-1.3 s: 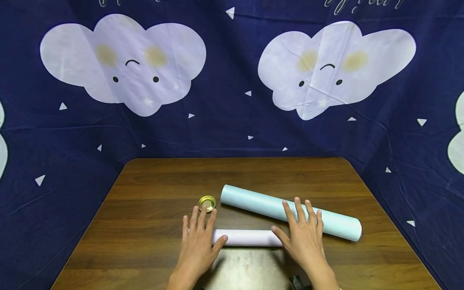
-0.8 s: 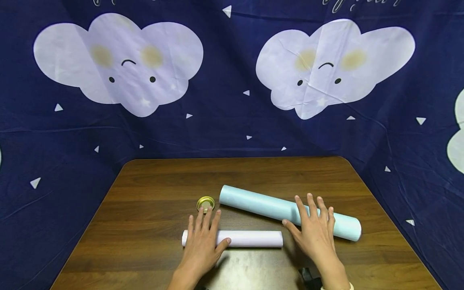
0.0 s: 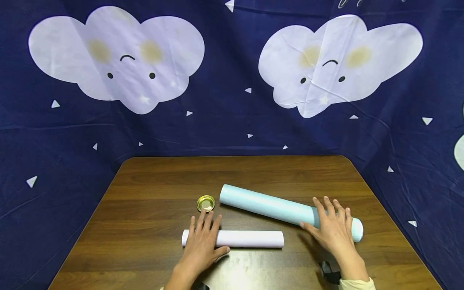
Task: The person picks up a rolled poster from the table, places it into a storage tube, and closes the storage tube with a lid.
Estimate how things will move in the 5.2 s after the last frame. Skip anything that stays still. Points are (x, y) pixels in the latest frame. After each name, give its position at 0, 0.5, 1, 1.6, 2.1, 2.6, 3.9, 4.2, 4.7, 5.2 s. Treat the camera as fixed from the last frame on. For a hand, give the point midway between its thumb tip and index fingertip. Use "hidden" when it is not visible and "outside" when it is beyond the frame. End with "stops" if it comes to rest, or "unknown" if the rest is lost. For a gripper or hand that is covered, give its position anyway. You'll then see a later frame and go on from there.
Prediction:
white rolled poster: (233, 238) (233, 238) (233, 238) (233, 238) (232, 239) (232, 240) (229, 241) (227, 240) (220, 237) (212, 232)
light blue storage tube: (291, 212) (291, 212) (291, 212) (291, 212) (290, 213) (291, 213) (292, 214) (296, 211) (301, 208) (308, 204)
left hand: (225, 232) (219, 236) (217, 237) (217, 240) (216, 242) (215, 243) (211, 243) (209, 242) (202, 239) (193, 234)
right hand: (309, 212) (313, 216) (314, 218) (314, 220) (315, 221) (315, 222) (317, 222) (321, 219) (326, 214) (334, 211)

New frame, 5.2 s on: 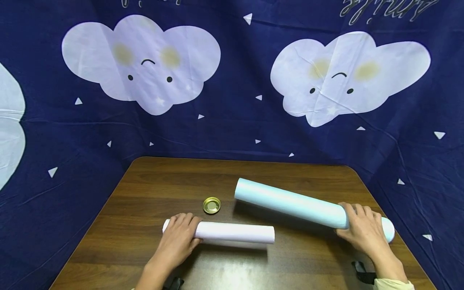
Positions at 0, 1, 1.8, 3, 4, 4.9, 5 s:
white rolled poster: (219, 231) (199, 221) (185, 213) (186, 209) (194, 209) (202, 210) (202, 210)
light blue storage tube: (314, 210) (327, 208) (336, 212) (333, 216) (326, 218) (318, 219) (317, 218)
left hand: (201, 232) (182, 222) (168, 216) (169, 211) (176, 210) (192, 211) (193, 211)
right hand: (340, 218) (356, 216) (365, 218) (364, 221) (357, 222) (350, 222) (348, 222)

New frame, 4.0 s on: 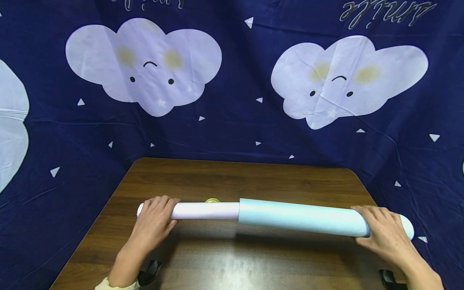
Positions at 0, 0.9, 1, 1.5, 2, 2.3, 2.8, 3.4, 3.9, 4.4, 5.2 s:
white rolled poster: (194, 210) (202, 211) (203, 211) (207, 212) (213, 212) (215, 213) (217, 215) (217, 215) (217, 216) (212, 215) (204, 214)
light blue storage tube: (326, 219) (318, 220) (317, 219) (312, 218) (308, 218) (306, 217) (304, 217) (304, 217) (303, 217) (306, 217) (307, 218)
left hand: (177, 211) (193, 212) (194, 212) (202, 212) (211, 214) (214, 215) (218, 216) (218, 217) (218, 217) (213, 217) (187, 213)
right hand: (357, 223) (350, 223) (348, 223) (343, 221) (339, 220) (337, 220) (334, 219) (335, 219) (335, 219) (336, 219) (338, 221)

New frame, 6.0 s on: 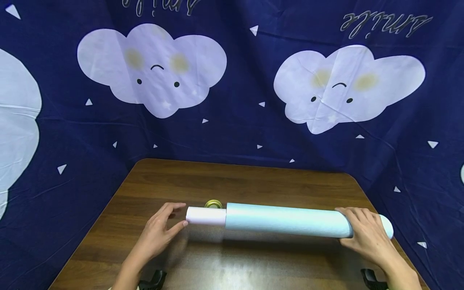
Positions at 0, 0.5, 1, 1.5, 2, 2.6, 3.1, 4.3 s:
white rolled poster: (207, 216) (206, 217) (205, 217) (206, 218) (207, 218) (212, 218) (216, 219) hidden
left hand: (186, 215) (188, 215) (190, 216) (190, 217) (194, 217) (205, 218) (213, 219) (227, 221)

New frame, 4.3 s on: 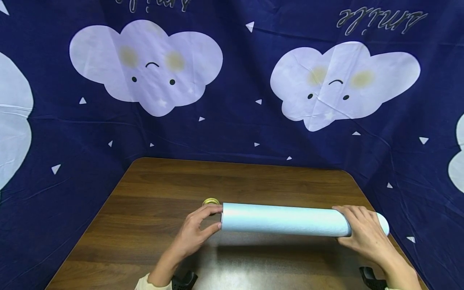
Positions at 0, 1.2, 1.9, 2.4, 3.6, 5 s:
light blue storage tube: (305, 221) (309, 222) (325, 226) (333, 230) (332, 229) (329, 228)
left hand: (224, 219) (221, 214) (212, 205) (214, 203) (215, 206) (208, 206)
right hand: (338, 223) (342, 225) (358, 232) (366, 237) (365, 237) (360, 234)

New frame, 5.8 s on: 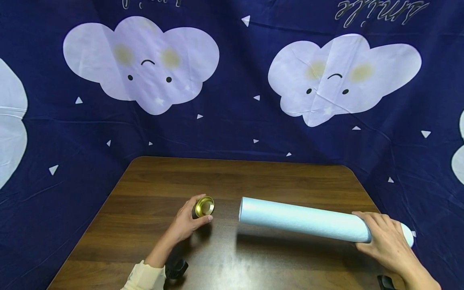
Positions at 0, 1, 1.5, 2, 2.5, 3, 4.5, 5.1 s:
light blue storage tube: (326, 223) (323, 222) (320, 222) (320, 222) (318, 221) stops
round gold lid: (204, 207) (215, 210) (222, 209) (229, 211) stops
left hand: (209, 207) (219, 209) (225, 208) (231, 210) (232, 211) (234, 212) (238, 213) (228, 208)
right hand: (357, 229) (356, 227) (353, 227) (352, 226) (350, 225) (349, 224) stops

